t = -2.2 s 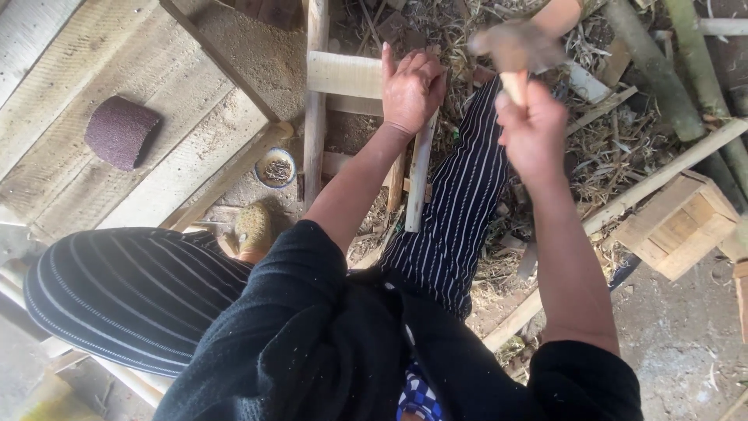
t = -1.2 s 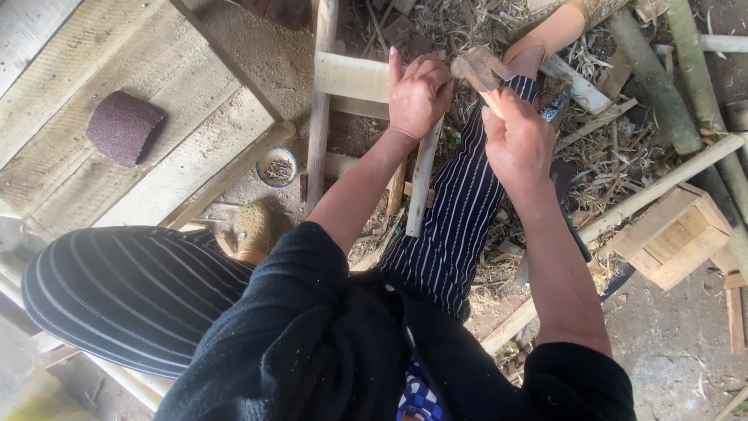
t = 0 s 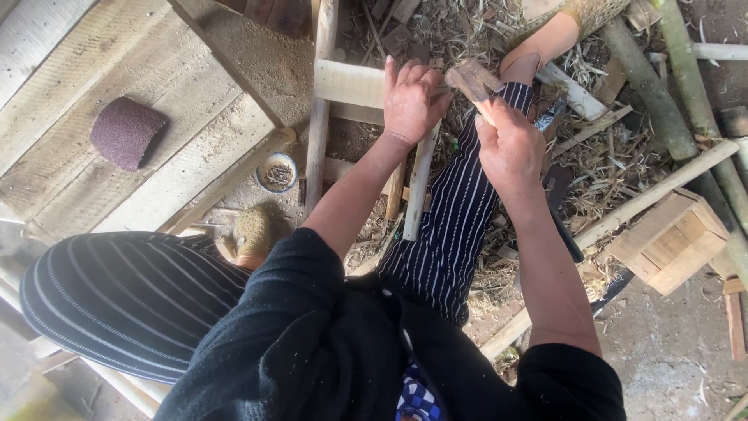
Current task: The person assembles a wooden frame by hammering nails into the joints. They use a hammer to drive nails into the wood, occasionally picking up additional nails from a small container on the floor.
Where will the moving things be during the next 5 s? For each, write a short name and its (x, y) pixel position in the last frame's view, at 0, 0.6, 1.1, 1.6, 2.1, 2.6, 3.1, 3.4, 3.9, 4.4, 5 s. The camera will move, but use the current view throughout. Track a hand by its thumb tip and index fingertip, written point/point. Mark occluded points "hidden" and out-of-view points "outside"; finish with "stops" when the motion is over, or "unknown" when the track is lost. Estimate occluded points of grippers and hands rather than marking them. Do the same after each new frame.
claw hammer: (485, 108) (484, 107) (486, 106) (483, 106) (483, 106) (482, 104) (480, 104) (478, 103) (487, 99) (487, 102) (522, 91)
left hand: (449, 94)/(441, 83) (451, 102)/(438, 80) (450, 103)/(436, 79) (446, 103)/(435, 74) (445, 100)/(437, 73) (445, 101)/(435, 72) (446, 101)/(435, 73) (446, 101)/(434, 73) (449, 104)/(429, 75) stops
right hand: (482, 115)/(492, 99) (481, 116)/(490, 100) (484, 113)/(493, 98) (482, 114)/(488, 100) (481, 115)/(490, 98) (481, 112)/(490, 96) (481, 111)/(487, 97) (477, 112)/(487, 95) (482, 108)/(494, 91) (483, 111)/(494, 94) (512, 100)/(519, 77)

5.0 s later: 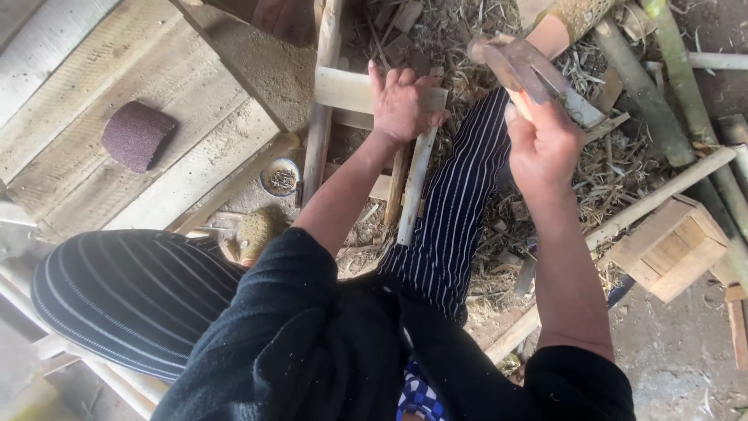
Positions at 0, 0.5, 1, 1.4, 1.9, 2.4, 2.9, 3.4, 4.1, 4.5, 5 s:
claw hammer: (520, 101) (486, 123) (494, 120) (505, 115) (500, 126) (482, 133) (478, 132) (484, 127) (500, 121) (519, 123) (483, 146)
left hand: (447, 118)/(433, 84) (450, 124)/(432, 85) (449, 121)/(434, 84) (448, 121)/(433, 85) (448, 120)/(436, 82) (448, 121)/(438, 86) (447, 130)/(438, 87) (448, 129)/(438, 87) (444, 132)/(434, 89) (444, 131)/(440, 88) (434, 114)/(444, 94)
right hand: (510, 108)/(517, 87) (483, 131)/(489, 121) (488, 130)/(495, 126) (498, 123)/(505, 106) (493, 136)/(498, 117) (477, 143)/(477, 136) (473, 142)/(476, 126) (478, 136)/(484, 132) (491, 129)/(490, 115) (506, 130)/(517, 111) (481, 156)/(482, 144)

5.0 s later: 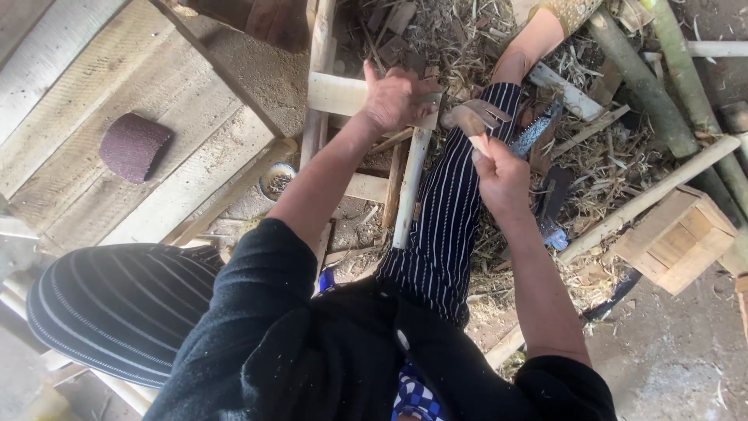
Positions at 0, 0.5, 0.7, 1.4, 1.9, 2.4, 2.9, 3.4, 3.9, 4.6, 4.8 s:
claw hammer: (479, 141) (475, 142) (474, 142) (474, 144) (474, 145) (480, 137) (482, 120) (487, 119) (495, 117) (477, 115) (478, 115)
left hand: (429, 111)/(439, 91) (441, 103)/(438, 91) stops
right hand: (478, 152)/(478, 139) (471, 155)/(478, 133) (470, 155)/(476, 133) (470, 156)/(477, 134) (470, 156)/(473, 154) (475, 146)/(478, 139) (478, 130)/(485, 114) (482, 129)/(486, 117) (490, 127)/(492, 107) (475, 126)/(480, 106) (476, 126)/(477, 109)

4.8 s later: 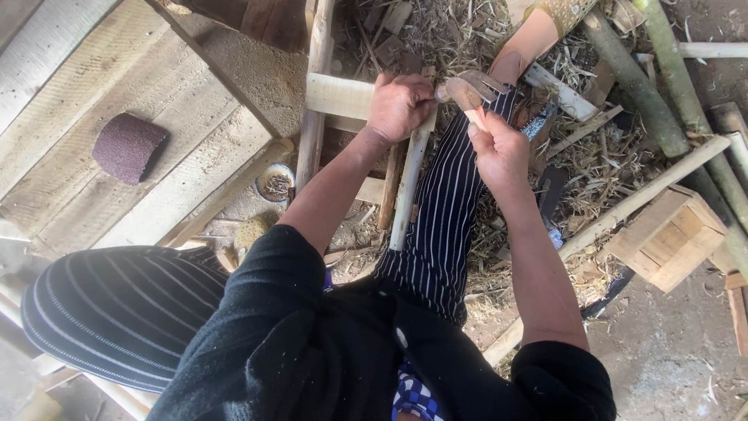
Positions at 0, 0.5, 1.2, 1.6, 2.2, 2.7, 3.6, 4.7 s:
claw hammer: (476, 116) (473, 118) (477, 119) (472, 120) (474, 118) (478, 117) (478, 120) (552, 151)
left hand: (436, 102)/(436, 101) (436, 103)/(437, 101) (435, 100)/(436, 102) (436, 104)/(436, 101) (435, 104)/(435, 103) (436, 103)/(437, 101) (436, 102)/(436, 102) (428, 104)/(430, 87)
right hand: (474, 127)/(475, 110) (470, 128)/(479, 113) (478, 132)/(483, 120) (471, 130)/(480, 116) (472, 129)/(481, 113) (476, 127)/(482, 114) (474, 132)/(477, 118) (541, 153)/(536, 152)

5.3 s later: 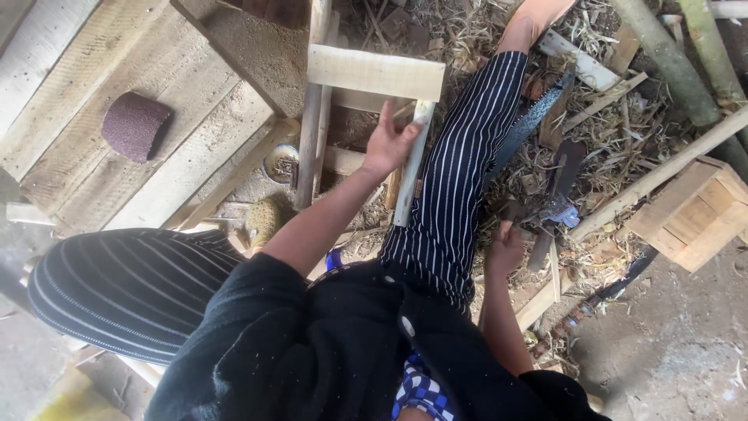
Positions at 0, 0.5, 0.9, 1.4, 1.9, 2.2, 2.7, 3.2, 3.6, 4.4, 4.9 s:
claw hammer: (505, 232) (487, 237) (482, 248) stops
wooden frame with flat slat: (366, 105) (366, 106) (364, 108) (364, 107) (366, 113) (372, 120) (393, 129) (400, 119) (389, 111) (378, 114) (378, 115)
left hand: (430, 116)/(400, 98) (436, 125)/(408, 93) (440, 127)/(414, 94) (434, 125)/(413, 96) (435, 137)/(421, 110) (439, 160)/(430, 135) (453, 187)/(451, 154) (436, 187)/(446, 156) (409, 178)/(423, 153) (389, 177)/(405, 150) (408, 179)/(403, 142)
right hand: (496, 229)/(505, 225) (477, 240)/(487, 243) (544, 125)/(550, 117) (431, 67)/(427, 64) (421, 98)/(427, 77) (439, 112)/(447, 101) (459, 137)/(470, 127) (465, 135)/(474, 136) (441, 138)/(451, 139) (441, 136)/(439, 132) (434, 136)/(429, 132)

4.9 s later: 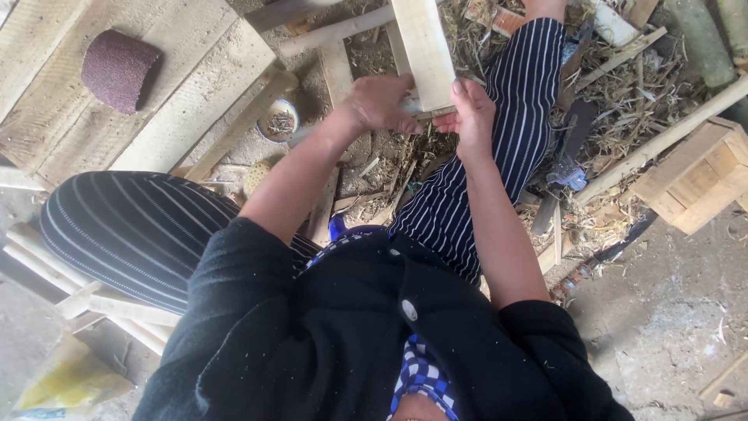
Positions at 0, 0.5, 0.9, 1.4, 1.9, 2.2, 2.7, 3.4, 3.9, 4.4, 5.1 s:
claw hammer: (491, 208) (491, 208) (491, 208) (491, 208) (491, 208) (491, 208) (491, 208) (491, 208) (491, 208) (487, 207) (579, 165)
wooden frame with flat slat: (392, 61) (390, 57) (391, 56) (391, 56) (390, 56) (389, 57) (389, 55) (384, 61) (390, 64) (389, 57) (378, 52)
left hand: (423, 133)/(416, 92) (438, 73)/(425, 67) (439, 74)/(426, 68) (442, 73)/(424, 69) (440, 73)/(421, 74) (437, 65)/(401, 55) (455, 92)/(450, 82) (458, 94)/(453, 89) (458, 90)/(450, 86) (459, 93)/(452, 87) (452, 97)/(450, 88)
right hand: (454, 83)/(446, 81) (473, 77)/(445, 80) (457, 89)/(447, 79) (460, 84)/(444, 82) (458, 81)/(444, 83) (455, 79)/(445, 81) (454, 78)/(444, 87) (499, 81)/(499, 65) (554, 190)/(550, 181) (476, 217)/(486, 215) (562, 178)/(553, 171)

